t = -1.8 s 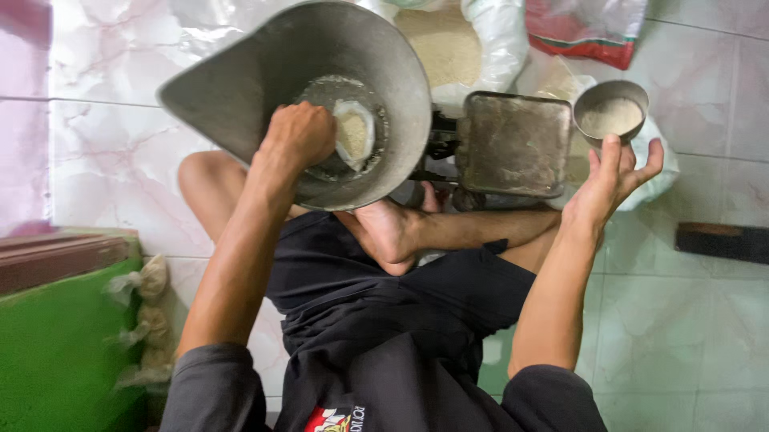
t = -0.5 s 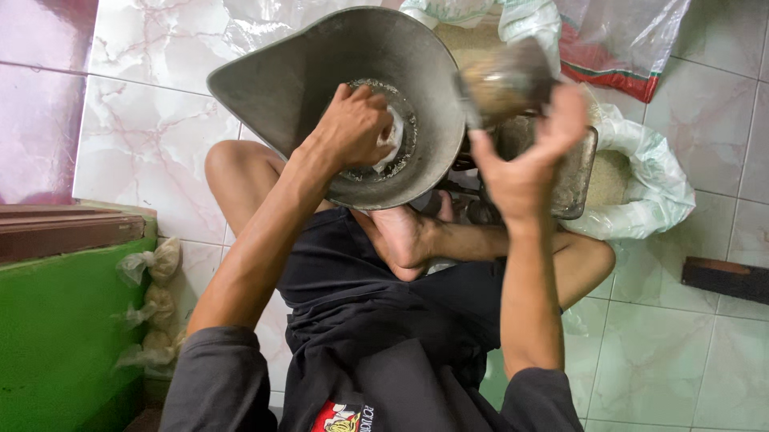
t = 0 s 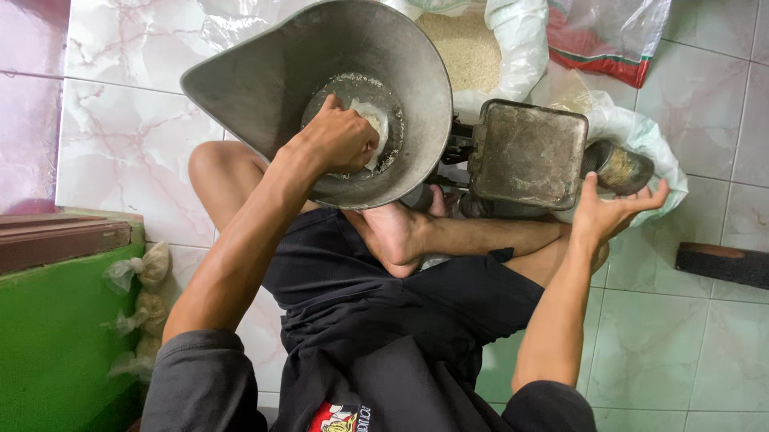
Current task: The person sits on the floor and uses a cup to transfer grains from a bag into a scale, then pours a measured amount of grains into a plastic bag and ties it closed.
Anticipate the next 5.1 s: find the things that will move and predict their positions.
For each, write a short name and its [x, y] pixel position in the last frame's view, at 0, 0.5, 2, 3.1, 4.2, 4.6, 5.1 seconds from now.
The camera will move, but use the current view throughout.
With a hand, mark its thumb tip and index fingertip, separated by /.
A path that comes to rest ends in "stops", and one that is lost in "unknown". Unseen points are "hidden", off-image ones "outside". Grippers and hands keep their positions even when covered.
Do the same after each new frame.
metal tin cup: [619, 167] [598, 165] [640, 164] [450, 85] [615, 169] [639, 125] [428, 78]
left hand: [366, 147]/[359, 156] [357, 145]/[371, 154] [339, 114]/[339, 129] [344, 110]/[343, 116] [344, 111]/[334, 126] stops
right hand: [596, 175]/[662, 182] [581, 171]/[633, 163] [636, 183]/[674, 199] [432, 135]/[505, 93] [594, 175]/[650, 183] [633, 155]/[680, 160] [412, 131]/[487, 76]

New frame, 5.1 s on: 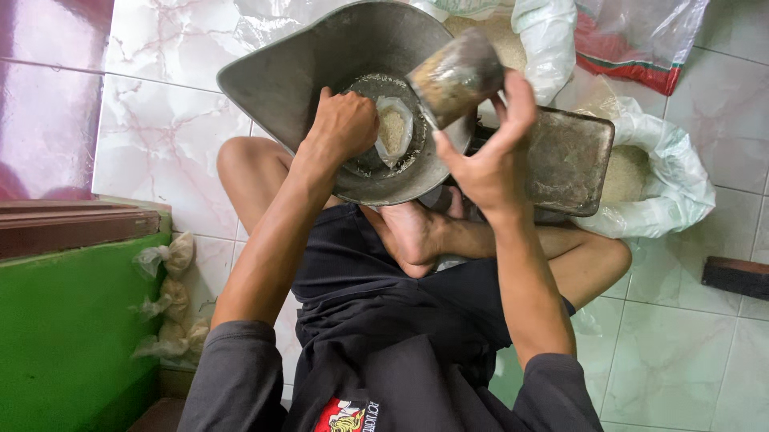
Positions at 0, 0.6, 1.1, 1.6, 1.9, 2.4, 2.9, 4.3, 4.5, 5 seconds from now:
metal tin cup: [455, 79] [431, 85] [663, 175] [633, 176] [673, 161] [487, 83] [409, 96] [645, 175] [672, 161] [491, 83]
right hand: [436, 132]/[515, 79] [420, 137]/[478, 73] [642, 178]/[718, 192] [612, 180]/[665, 187] [676, 178]/[710, 194] [469, 135]/[561, 94] [405, 138]/[433, 87] [643, 181]/[679, 195] [676, 177]/[688, 186] [475, 136]/[557, 86]

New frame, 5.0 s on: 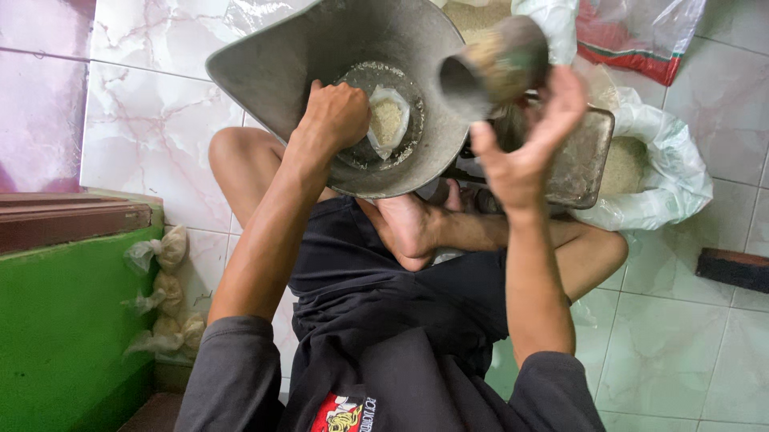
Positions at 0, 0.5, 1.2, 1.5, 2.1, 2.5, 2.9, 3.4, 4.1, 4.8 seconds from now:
metal tin cup: [494, 68] [403, 87] [669, 148] [623, 172] [637, 168] [625, 110] [434, 68] [420, 71] [630, 166] [658, 169]
left hand: [362, 106]/[354, 113] [363, 108]/[360, 110] [384, 141]/[383, 109] [387, 144]/[383, 111] [369, 99]/[362, 96] [359, 97]/[361, 106] [356, 99]/[359, 109] [356, 99]/[359, 108] [358, 96]/[357, 105] [362, 95]/[353, 105]
right hand: [477, 124]/[563, 72] [407, 133]/[426, 84] [637, 170]/[712, 180] [621, 187]/[658, 179] [627, 173]/[673, 185] [613, 142]/[679, 139] [420, 121]/[487, 68] [406, 122]/[457, 59] [614, 175]/[671, 168] [655, 173]/[696, 196]

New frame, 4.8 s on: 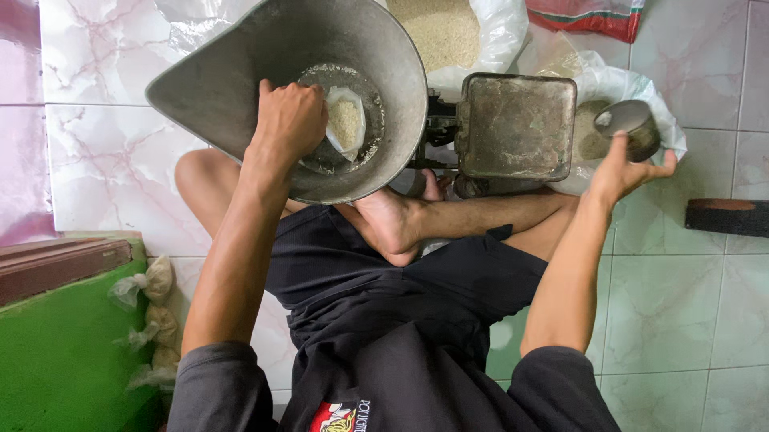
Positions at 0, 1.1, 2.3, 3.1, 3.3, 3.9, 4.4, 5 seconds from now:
metal tin cup: [628, 130] [348, 86] [600, 135] [590, 129] [597, 125] [567, 58] [354, 77] [555, 60]
left hand: [319, 99]/[312, 110] [314, 106]/[318, 112] [330, 122]/[333, 125] [348, 141]/[344, 146] [349, 139]/[343, 148] [311, 112]/[315, 121] [319, 118]/[317, 122] [325, 108]/[322, 114]
right hand: [626, 134]/[669, 151] [357, 129]/[378, 72] [574, 141]/[640, 130] [575, 140]/[624, 123] [577, 136]/[633, 128] [564, 96]/[639, 77] [360, 125]/[383, 55] [514, 99]/[631, 96]

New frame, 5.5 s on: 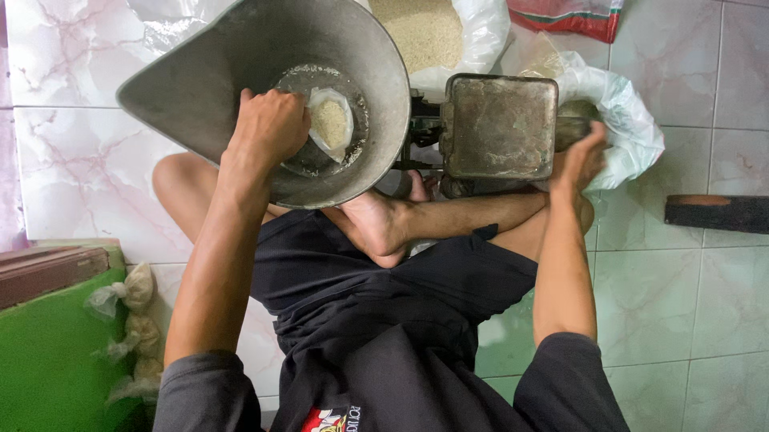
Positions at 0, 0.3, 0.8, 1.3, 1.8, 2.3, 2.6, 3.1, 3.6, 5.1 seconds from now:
metal tin cup: [573, 128] [572, 134] [624, 120] [422, 56] [333, 84] [392, 70] [609, 98] [570, 133] [601, 132] [355, 74]
right hand: [575, 145]/[591, 125] [563, 143]/[592, 127] [626, 136]/[649, 151] [416, 105]/[499, 55] [341, 129]/[369, 64] [386, 130]/[459, 76] [587, 120]/[663, 134] [549, 141]/[595, 125] [596, 136]/[645, 150] [358, 125]/[394, 69]

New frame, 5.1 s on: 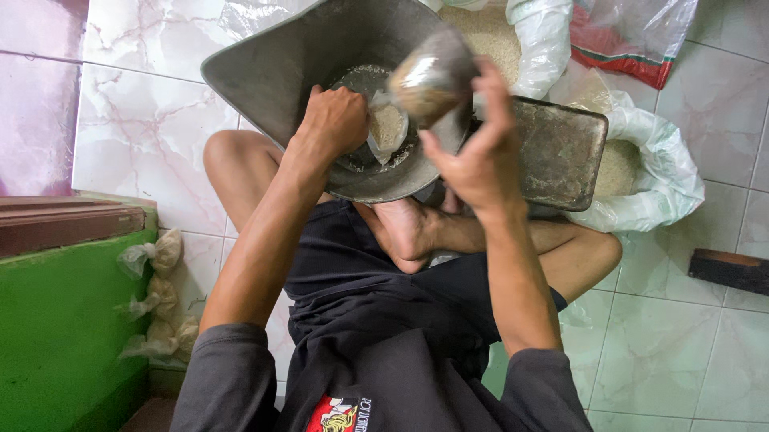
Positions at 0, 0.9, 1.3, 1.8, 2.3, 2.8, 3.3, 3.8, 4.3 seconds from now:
metal tin cup: [433, 79] [616, 168] stops
dark metal scale weight: [487, 205] [487, 205] [487, 205] [488, 204] [471, 229] [553, 160] stops
left hand: [362, 112]/[355, 117] [360, 108]/[391, 71] [350, 108]/[362, 97] [350, 107]/[358, 98] [354, 108]/[362, 94] [358, 101]/[357, 89] [363, 99]/[360, 99] [365, 160]/[342, 183] [364, 155]/[345, 185]
right hand: [423, 128]/[475, 80] [596, 225]/[603, 224] [490, 206]/[505, 204] [494, 206]/[498, 209] [487, 233]/[489, 223] [574, 149]/[576, 145] [563, 136]/[560, 134] [560, 138]/[563, 131] [550, 136]/[576, 140]

